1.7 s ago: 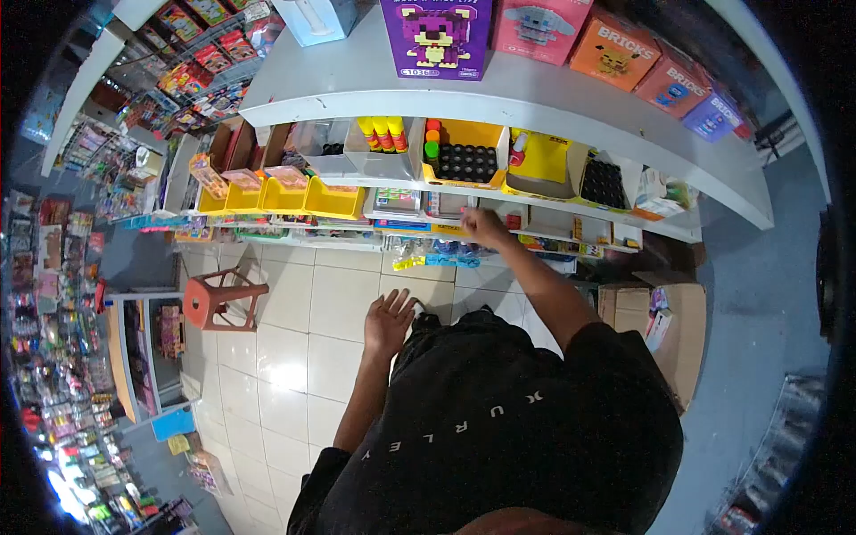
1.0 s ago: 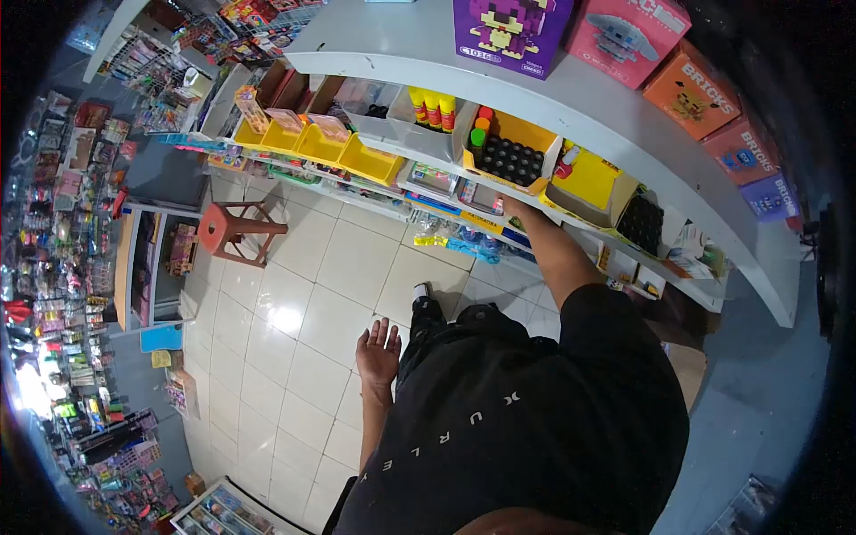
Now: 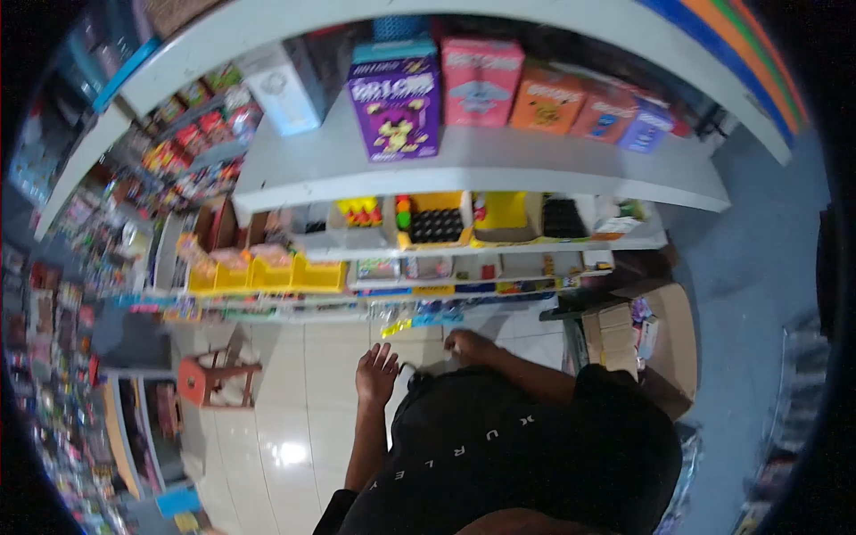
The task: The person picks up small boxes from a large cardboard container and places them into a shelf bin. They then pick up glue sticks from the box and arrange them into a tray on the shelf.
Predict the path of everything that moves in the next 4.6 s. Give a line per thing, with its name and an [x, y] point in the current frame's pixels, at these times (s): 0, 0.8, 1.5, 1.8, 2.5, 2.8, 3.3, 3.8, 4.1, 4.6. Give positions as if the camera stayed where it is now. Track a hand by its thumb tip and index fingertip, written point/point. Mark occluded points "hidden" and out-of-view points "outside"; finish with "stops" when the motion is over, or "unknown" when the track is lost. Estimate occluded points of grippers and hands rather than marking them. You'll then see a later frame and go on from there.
small brown printed box: hidden hidden [613, 348] [613, 348] [613, 348] [597, 350] [625, 360] [648, 367] stops
left hand: [368, 353]/[380, 344] [461, 309]/[470, 311] [596, 349]/[593, 353] [602, 340]/[599, 343] [520, 417]/[510, 418] [514, 432]/[501, 433] [520, 415]/[510, 416] [522, 423]/[509, 423] [533, 428]/[522, 426] [518, 443]/[509, 438]
right hand: [453, 352]/[448, 348] [529, 402]/[528, 399] [646, 375]/[647, 374] [632, 382]/[632, 381] [616, 352]/[618, 349] [599, 354]/[600, 354] [630, 360]/[631, 357] [629, 373]/[628, 374] [621, 353]/[625, 347] [614, 354]/[615, 350]

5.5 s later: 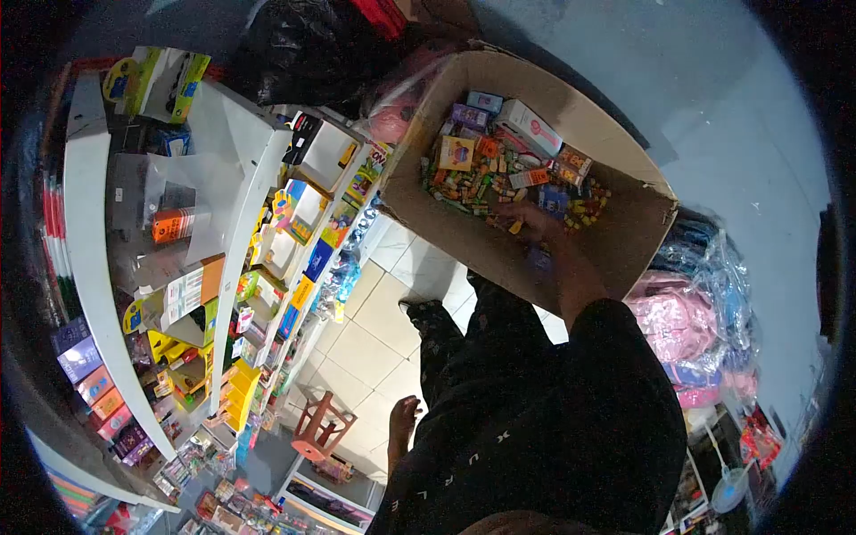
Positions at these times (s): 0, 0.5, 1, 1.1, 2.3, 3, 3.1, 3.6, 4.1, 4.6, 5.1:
small yellow-sleeved eraser: hidden hidden hidden hidden hidden [370, 477] [368, 477] [353, 469] [327, 436] [281, 388] [270, 367]
handful of small yellow and black erasers: [515, 226] hidden hidden hidden hidden [394, 464] [391, 465] [387, 455] [350, 446] [315, 436] [296, 424]
left hand: [416, 402]/[414, 396] [415, 402]/[416, 399] [411, 400]/[413, 398] [414, 400]/[415, 397] [382, 408]/[402, 401] [373, 458]/[376, 455] [372, 462]/[376, 458] [372, 455]/[375, 449] [337, 445]/[338, 439] [300, 429]/[302, 427] [279, 412]/[281, 413]
right hand: [507, 221]/[501, 210] [499, 201]/[508, 189] [490, 192]/[501, 189] [488, 200]/[499, 196] [400, 434]/[401, 417] [367, 481]/[374, 477] [366, 482]/[373, 479] [341, 466]/[337, 463] [319, 434]/[313, 429] [281, 394]/[279, 385] [267, 366]/[270, 361]

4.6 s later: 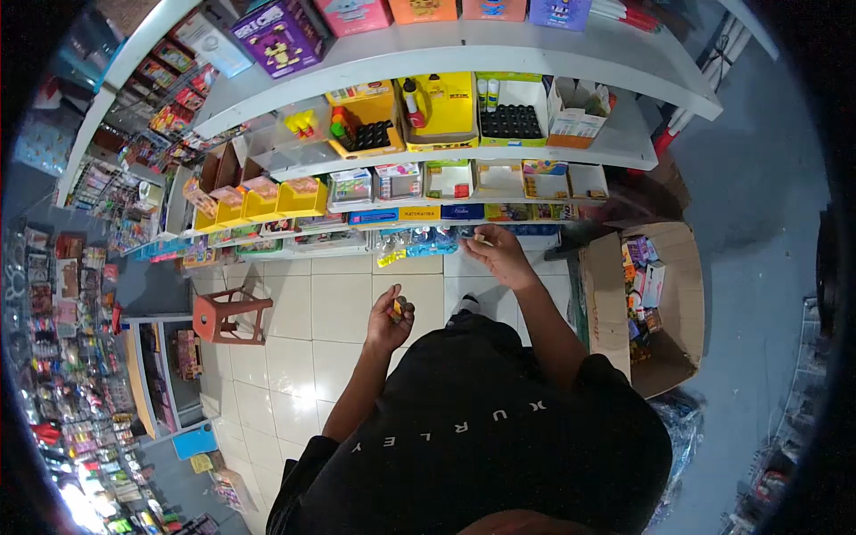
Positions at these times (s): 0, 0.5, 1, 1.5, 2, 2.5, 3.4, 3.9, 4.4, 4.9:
small yellow-sleeved eraser: [479, 238] [487, 217] [457, 262] [503, 222] hidden hidden hidden hidden hidden hidden
handful of small yellow and black erasers: [397, 309] [391, 280] [364, 268] [384, 271] [394, 308] [398, 303] [407, 250] [460, 239] [452, 282] [438, 291]
left hand: [391, 288]/[396, 288] [385, 253]/[394, 255] [368, 239]/[373, 242] [379, 243]/[384, 243] [381, 281]/[387, 282] [382, 279]/[389, 278] [384, 227]/[403, 219] [453, 218]/[466, 227] [449, 258]/[449, 269] [434, 266]/[434, 280]
right hand: [473, 242]/[474, 235] [494, 214]/[492, 215] [457, 261]/[461, 260] [503, 221]/[506, 227] [481, 174]/[490, 164] [480, 173]/[487, 166] [490, 194]/[490, 192] [457, 251]/[470, 248] [483, 265]/[490, 259] [551, 237]/[553, 232]

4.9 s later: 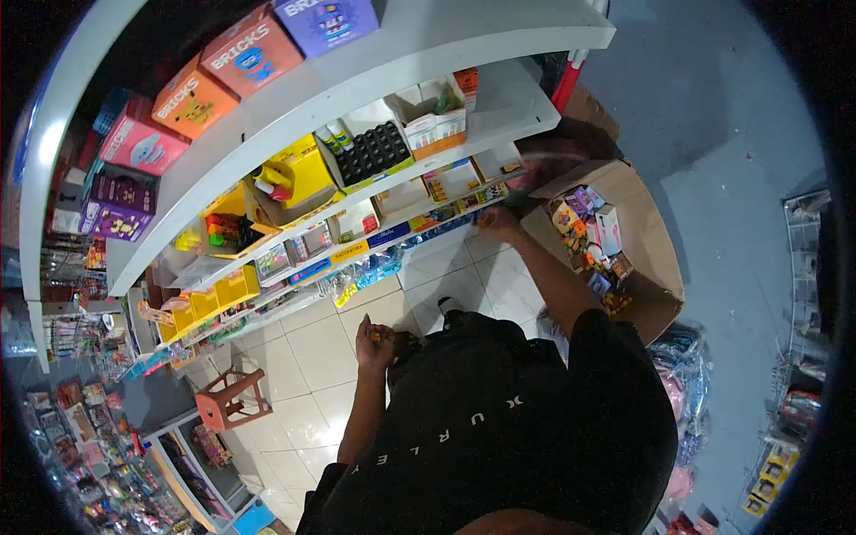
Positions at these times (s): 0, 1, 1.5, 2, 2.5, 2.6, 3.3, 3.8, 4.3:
handful of small yellow and black erasers: [376, 338] [375, 365] [374, 367] [376, 360] [375, 356] [375, 356] [376, 355] [377, 358] [374, 348]
left hand: [364, 317]/[368, 330] [362, 349]/[367, 361] [362, 351]/[365, 366] [365, 345]/[369, 360] [364, 339]/[367, 351] [363, 340]/[366, 350] [363, 338]/[367, 350] [364, 342]/[368, 354] [361, 334]/[366, 339]
right hand: [478, 230]/[479, 224] [490, 165]/[491, 147] [490, 167]/[491, 147] [499, 165]/[502, 147] [500, 168]/[508, 160] [497, 167]/[507, 157] [494, 165]/[498, 146] stops

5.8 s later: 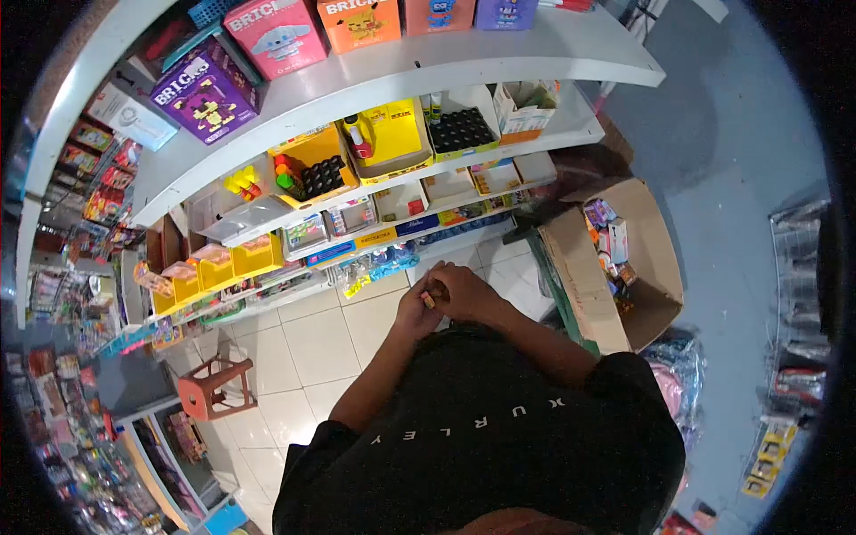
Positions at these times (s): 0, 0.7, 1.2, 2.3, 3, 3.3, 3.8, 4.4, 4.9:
handful of small yellow and black erasers: [429, 297] [396, 297] [426, 325] [431, 253] hidden hidden hidden hidden hidden
left hand: [427, 273]/[445, 264] [381, 276]/[388, 267] [409, 309]/[412, 298] [400, 237]/[421, 215] [452, 243]/[464, 246] [435, 269]/[443, 266] [434, 292]/[439, 288] stops
right hand: [431, 299]/[433, 282] [496, 230]/[497, 225] [483, 169]/[482, 155] [497, 203]/[497, 198] [494, 274]/[489, 267] [513, 243]/[512, 241] [508, 167]/[506, 156] [512, 177]/[510, 169] [510, 176]/[507, 171]

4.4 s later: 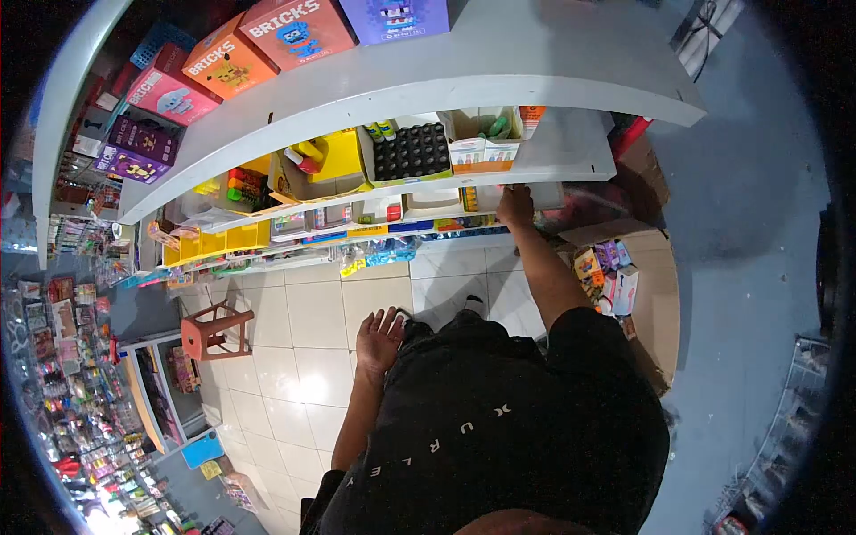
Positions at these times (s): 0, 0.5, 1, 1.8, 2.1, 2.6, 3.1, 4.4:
left hand: [371, 315]/[384, 308] [372, 316]/[385, 310] [374, 300]/[389, 294] [416, 323]/[423, 320] [437, 355]/[443, 344] [498, 347]/[499, 332] [535, 356]/[531, 346] [507, 363]/[499, 356]
right hand: [506, 198]/[508, 189] [505, 197]/[504, 190] [457, 258]/[459, 247] [422, 367]/[427, 359] [437, 365]/[443, 357] [557, 355]/[557, 350] [574, 365]/[572, 367] [575, 312]/[567, 315]

